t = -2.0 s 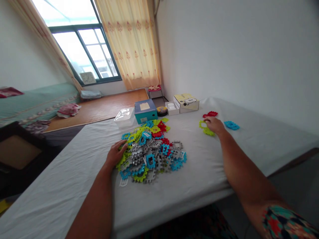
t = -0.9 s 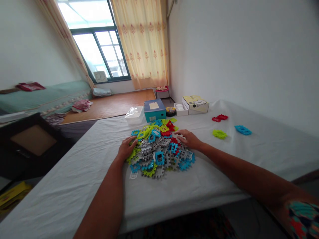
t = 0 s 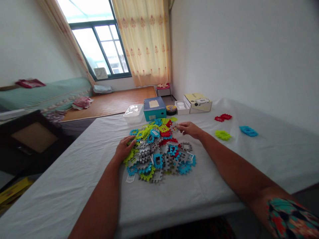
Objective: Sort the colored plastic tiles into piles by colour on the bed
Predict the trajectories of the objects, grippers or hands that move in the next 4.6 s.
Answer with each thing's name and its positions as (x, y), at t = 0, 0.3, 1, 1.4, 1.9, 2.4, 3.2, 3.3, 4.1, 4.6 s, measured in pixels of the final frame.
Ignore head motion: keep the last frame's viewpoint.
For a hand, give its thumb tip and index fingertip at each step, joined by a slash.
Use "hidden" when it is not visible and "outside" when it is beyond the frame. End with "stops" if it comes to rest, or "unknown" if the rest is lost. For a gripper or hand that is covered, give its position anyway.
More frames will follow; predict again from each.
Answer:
grey plastic tile: (175, 127) (187, 124) (196, 119) (199, 118) (199, 118) (199, 118) (199, 118) (199, 118) hidden hidden
grey plastic tile: hidden hidden hidden hidden (175, 134) (190, 123) (191, 118) stops
grey plastic frame tile: (186, 147) (186, 147) (186, 147) (186, 147) (186, 147) (186, 147) (186, 147) (186, 147) (191, 120) (193, 119)
right hand: (177, 128)/(176, 128) (193, 123)/(191, 119) (192, 123)/(193, 121) (182, 127)/(182, 127) (178, 130)/(177, 132) (194, 124)/(190, 123) (190, 125)/(190, 121) (186, 127)/(185, 126) (190, 122)/(190, 122) unknown

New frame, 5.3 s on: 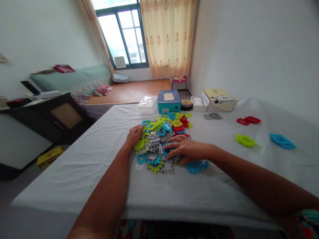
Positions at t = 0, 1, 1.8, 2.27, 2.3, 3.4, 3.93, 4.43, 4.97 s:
grey plastic tile: hidden hidden (162, 134) (169, 135) (170, 132) (166, 131) (205, 111) (212, 115) (214, 115)
grey plastic tile: hidden hidden hidden hidden hidden hidden hidden (162, 141) (165, 133)
heap of mixed-colour plastic tiles: (167, 143) (167, 136) (169, 136) stops
left hand: (142, 127)/(146, 127) (155, 134)/(158, 130) (158, 136)/(160, 132) (164, 137)/(164, 135) (163, 138)/(163, 135) (161, 133)/(160, 132) (160, 133)/(161, 131) (165, 146)/(165, 140) (161, 132)/(163, 134)
right hand: (179, 167)/(167, 161) (164, 156)/(159, 157) (175, 136)/(173, 134) (172, 133)/(168, 131) (175, 129)/(172, 126) (174, 128)/(170, 125) (201, 111)/(203, 111) (215, 114)/(215, 110) (176, 130)/(173, 128)

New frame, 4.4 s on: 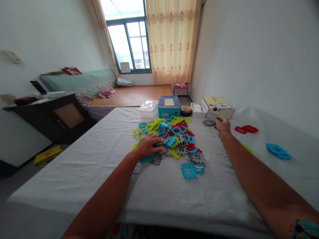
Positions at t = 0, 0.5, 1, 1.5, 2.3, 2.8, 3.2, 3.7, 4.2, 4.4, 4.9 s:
grey plastic tile: (159, 144) (163, 137) (206, 122) (208, 122) (212, 122) hidden hidden hidden hidden hidden hidden
grey plastic tile: hidden hidden hidden (155, 141) (163, 139) (214, 119) (214, 121) (214, 121) (214, 121) hidden hidden
grey plastic tile: hidden hidden hidden hidden hidden hidden hidden (156, 140) (162, 135) (166, 135) (174, 129)
left hand: (163, 150)/(163, 144) (159, 136)/(161, 138) (148, 129)/(151, 128) (153, 141)/(152, 140) (161, 139)/(160, 137) (154, 133)/(155, 132) (152, 133)/(154, 132) (154, 139)/(154, 137) (157, 133)/(160, 133) (162, 137)/(164, 132) (155, 134)/(157, 131)
right hand: (214, 120)/(214, 117) (174, 135)/(172, 132) (207, 117)/(210, 116) (212, 121)/(214, 115) (168, 141)/(166, 136) (218, 115)/(220, 118) unknown

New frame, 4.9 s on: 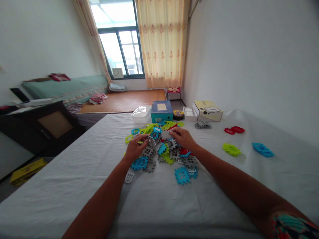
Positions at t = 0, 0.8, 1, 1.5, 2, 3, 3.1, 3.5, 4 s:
grey plastic tile: (166, 135) (203, 132) (201, 132) (200, 131) (200, 131) hidden hidden hidden hidden
grey plastic tile: hidden hidden (151, 143) (158, 145) (202, 125) (199, 126) (197, 126) (199, 125) hidden
grey plastic tile: hidden hidden hidden hidden hidden (148, 149) (147, 150) (159, 142) (191, 122)
left hand: (148, 140)/(150, 137) (148, 142)/(150, 139) (148, 142)/(150, 139) (155, 147)/(156, 145) (153, 144)/(155, 142) (152, 155)/(151, 147) (151, 156)/(151, 147) (153, 151)/(155, 137) (151, 144)/(152, 135)
right hand: (172, 132)/(172, 133) (198, 129)/(201, 128) (198, 129)/(203, 128) (163, 144)/(160, 141) (206, 127)/(207, 127) (199, 128)/(200, 125) (196, 128)/(196, 125) (169, 143)/(164, 138) (195, 123)/(194, 121)

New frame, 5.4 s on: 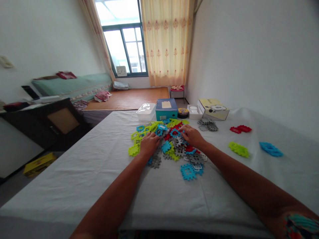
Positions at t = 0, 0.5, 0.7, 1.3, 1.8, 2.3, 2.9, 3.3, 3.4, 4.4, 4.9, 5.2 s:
grey plastic tile: hidden (164, 146) (166, 145) (201, 124) (202, 125) (204, 124) hidden hidden hidden hidden hidden hidden
grey plastic tile: hidden hidden hidden hidden (159, 145) (165, 137) (210, 123) (209, 121) (206, 122) (207, 122) hidden hidden
grey plastic tile: hidden hidden hidden hidden hidden hidden hidden (156, 152) (156, 152) (162, 141) (202, 124) (204, 124)
left hand: (160, 140)/(161, 141) (163, 148)/(164, 141) (160, 154)/(163, 142) (160, 142)/(162, 133) (160, 148)/(163, 144) (162, 142)/(163, 141) (159, 140)/(163, 137) (149, 139)/(151, 138) (149, 141)/(151, 140) (160, 143)/(160, 136) (160, 139)/(160, 135) (158, 138)/(159, 135)
right hand: (182, 133)/(178, 132) (173, 140)/(172, 139) (173, 140)/(171, 140) (201, 123)/(204, 123) (204, 124)/(202, 122) (180, 130)/(180, 131) (213, 121)/(214, 122) (216, 122)/(215, 120) (211, 122)/(209, 119) (174, 138)/(171, 136) (203, 122)/(204, 122) (206, 123)/(206, 120)

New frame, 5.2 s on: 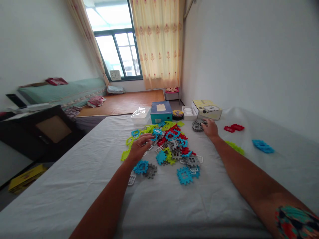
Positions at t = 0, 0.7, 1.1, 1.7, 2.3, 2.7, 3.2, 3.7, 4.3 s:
grey plastic tile: (150, 171) (150, 168) (159, 143) (206, 125) (204, 126) (204, 126) hidden hidden hidden
grey plastic tile: hidden hidden hidden (172, 145) (172, 145) (171, 147) (199, 126) (201, 125) hidden
grey plastic tile: hidden hidden hidden hidden hidden hidden (172, 145) (174, 143) (198, 124)
left hand: (152, 142)/(153, 139) (146, 175)/(153, 162) (159, 148)/(158, 137) (156, 145)/(158, 140) (158, 155)/(161, 142) (164, 153)/(167, 142) (158, 148)/(161, 146) (157, 149)/(161, 147) (157, 149)/(160, 148)
right hand: (201, 124)/(200, 121) (192, 129)/(188, 128) (167, 142)/(163, 137) (206, 120)/(208, 118) (179, 136)/(178, 134) (173, 154)/(167, 143) (196, 126)/(201, 125) (180, 143)/(179, 137) (199, 127)/(199, 121)

